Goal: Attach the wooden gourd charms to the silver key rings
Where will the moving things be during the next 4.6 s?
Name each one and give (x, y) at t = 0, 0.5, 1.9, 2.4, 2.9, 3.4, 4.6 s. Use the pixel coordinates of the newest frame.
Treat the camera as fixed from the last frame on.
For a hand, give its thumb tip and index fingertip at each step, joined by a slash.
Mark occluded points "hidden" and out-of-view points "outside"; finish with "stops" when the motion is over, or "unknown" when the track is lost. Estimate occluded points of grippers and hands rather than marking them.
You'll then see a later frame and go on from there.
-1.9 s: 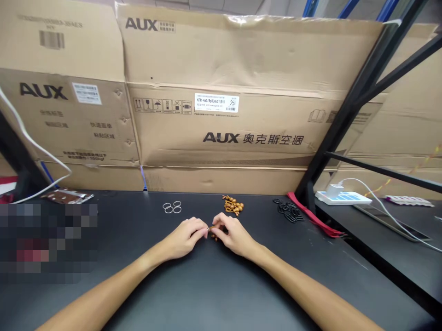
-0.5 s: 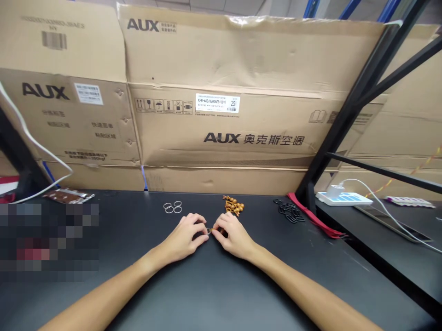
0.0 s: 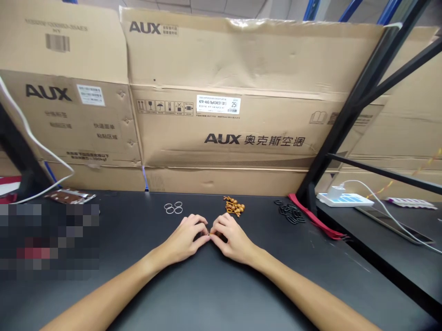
silver key ring: (207, 233) (207, 232) (199, 196) stops
wooden gourd charm: (213, 234) (212, 233) (208, 194) stops
silver key ring: (178, 211) (178, 211) (178, 211) (178, 211) (191, 219) (204, 227) (207, 233)
wooden gourd charm: (234, 211) (234, 211) (234, 211) (234, 211) (230, 214) (227, 216) (227, 225)
left hand: (208, 236)/(207, 240) (206, 235)/(205, 240) (204, 234)/(203, 222) (204, 234)/(203, 222) (204, 234)/(206, 224) (204, 233)/(207, 229) (207, 233)/(203, 239)
right hand: (213, 234)/(213, 237) (212, 234)/(213, 237) (215, 233)/(212, 219) unknown

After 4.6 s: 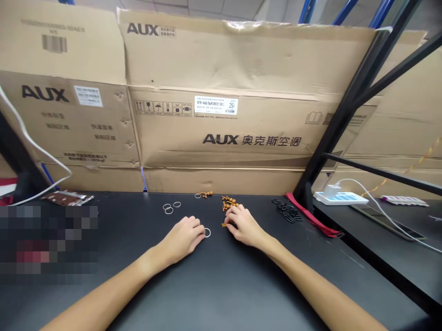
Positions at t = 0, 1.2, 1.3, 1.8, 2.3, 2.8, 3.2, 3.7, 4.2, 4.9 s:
wooden gourd charm: (226, 224) (217, 230) (217, 231) (218, 232) (218, 233) (218, 234) (218, 233) (219, 233) (219, 232) (215, 231)
left hand: (206, 233)/(202, 238) (205, 231)/(204, 236) (204, 231)/(204, 236) (205, 232)/(205, 239) (209, 239)/(203, 239) (207, 237)/(206, 238) (207, 237)/(205, 239) (207, 238)/(205, 239) (207, 237)/(205, 239) (211, 242)/(207, 239)
right hand: (229, 223)/(228, 226) (214, 230)/(214, 233) (214, 231)/(214, 233) (213, 233)/(214, 235) (214, 234)/(215, 237) (214, 233)/(214, 236) (215, 232)/(215, 235) (214, 233)/(215, 236) (214, 232)/(215, 235) (215, 232)/(219, 237)

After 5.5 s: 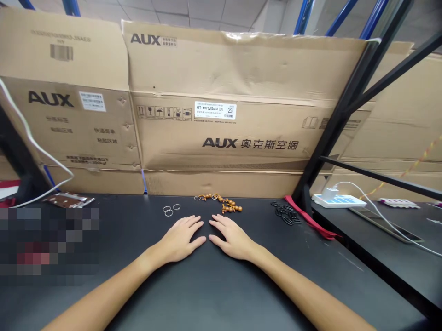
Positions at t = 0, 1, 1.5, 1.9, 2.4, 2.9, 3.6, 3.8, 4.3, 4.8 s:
silver key ring: (177, 207) (177, 207) (184, 211) (193, 217) (201, 227) (201, 231) (204, 231) stops
wooden gourd charm: (229, 209) (229, 209) (229, 209) (226, 214) (217, 232) stops
left hand: (204, 239)/(205, 224) (202, 234)/(200, 220) (193, 224)/(190, 216) (197, 229)/(199, 224) (199, 231)/(202, 231) (200, 231)/(199, 237) stops
right hand: (212, 238)/(209, 222) (211, 237)/(209, 222) (212, 236)/(211, 221) (229, 220)/(223, 214) (221, 233)/(212, 227) (218, 235)/(210, 230) (214, 236)/(211, 231) stops

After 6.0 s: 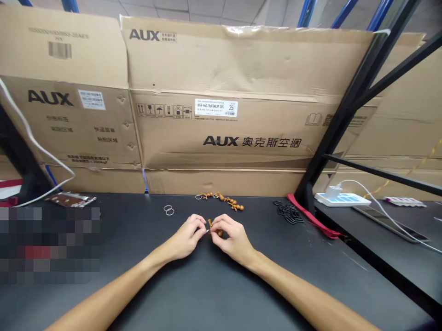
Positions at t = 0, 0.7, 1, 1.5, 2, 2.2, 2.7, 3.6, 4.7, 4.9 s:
silver key ring: (207, 231) (207, 231) (208, 232) (207, 239) (206, 233) (206, 233) (204, 233) (205, 232) (202, 198) (202, 198)
wooden gourd charm: (216, 231) (216, 230) (217, 231) (216, 231) (215, 233) (216, 229) (215, 230) (215, 228) (205, 202) (205, 202)
left hand: (206, 227)/(203, 237) (206, 228)/(205, 238) (206, 230)/(204, 239) (207, 239)/(201, 239) (203, 233)/(203, 238) (204, 235)/(203, 239) (205, 237)/(203, 239) (203, 234)/(202, 239) (204, 235)/(204, 221) (204, 235)/(204, 221)
right hand: (215, 232)/(212, 236) (213, 232)/(212, 234) (212, 233)/(213, 234) (213, 234)/(214, 233) (213, 237)/(213, 235) (215, 233)/(216, 232) (214, 234)/(215, 233) (215, 230)/(216, 227) (210, 238)/(209, 220) unknown

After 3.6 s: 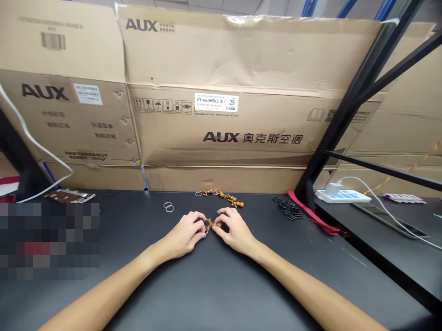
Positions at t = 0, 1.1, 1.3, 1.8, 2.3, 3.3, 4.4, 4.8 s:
silver key ring: (205, 229) (202, 195) stops
wooden gourd charm: (215, 224) (205, 199) stops
silver key ring: (169, 209) (169, 209) (169, 209) (169, 209) (169, 209) (191, 214) (203, 228) (206, 227)
wooden gourd charm: (235, 203) (235, 203) (235, 203) (235, 203) (229, 209) (214, 223) stops
wooden gourd charm: (231, 198) (231, 198) (231, 198) (231, 198) hidden hidden (240, 217) (240, 217)
left hand: (203, 231)/(202, 236) (204, 231)/(204, 218) (204, 232)/(204, 218) (204, 232)/(204, 218) (204, 232)/(203, 218) (203, 230)/(203, 222) (205, 231)/(202, 234) (204, 231)/(201, 236)
right hand: (215, 227)/(216, 224) (210, 235)/(209, 217) unknown

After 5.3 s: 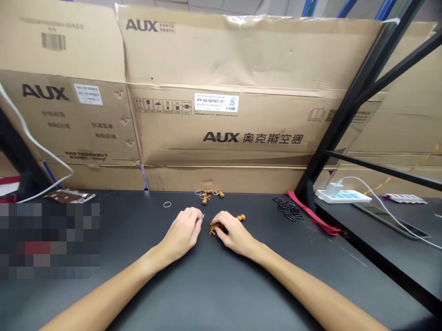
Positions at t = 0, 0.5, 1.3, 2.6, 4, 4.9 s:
silver key ring: (202, 216) (207, 225) (208, 230) (208, 231) (203, 228) (203, 226)
left hand: (201, 221)/(203, 224) (204, 227)/(204, 233) (207, 230)/(205, 236) (206, 232)/(205, 238) (204, 230)/(201, 233) (202, 228)/(200, 233)
right hand: (218, 227)/(213, 227) (217, 227)/(213, 227) (216, 229)/(215, 230) (214, 230)/(211, 231) (212, 235)/(211, 231) (213, 231)/(213, 229)

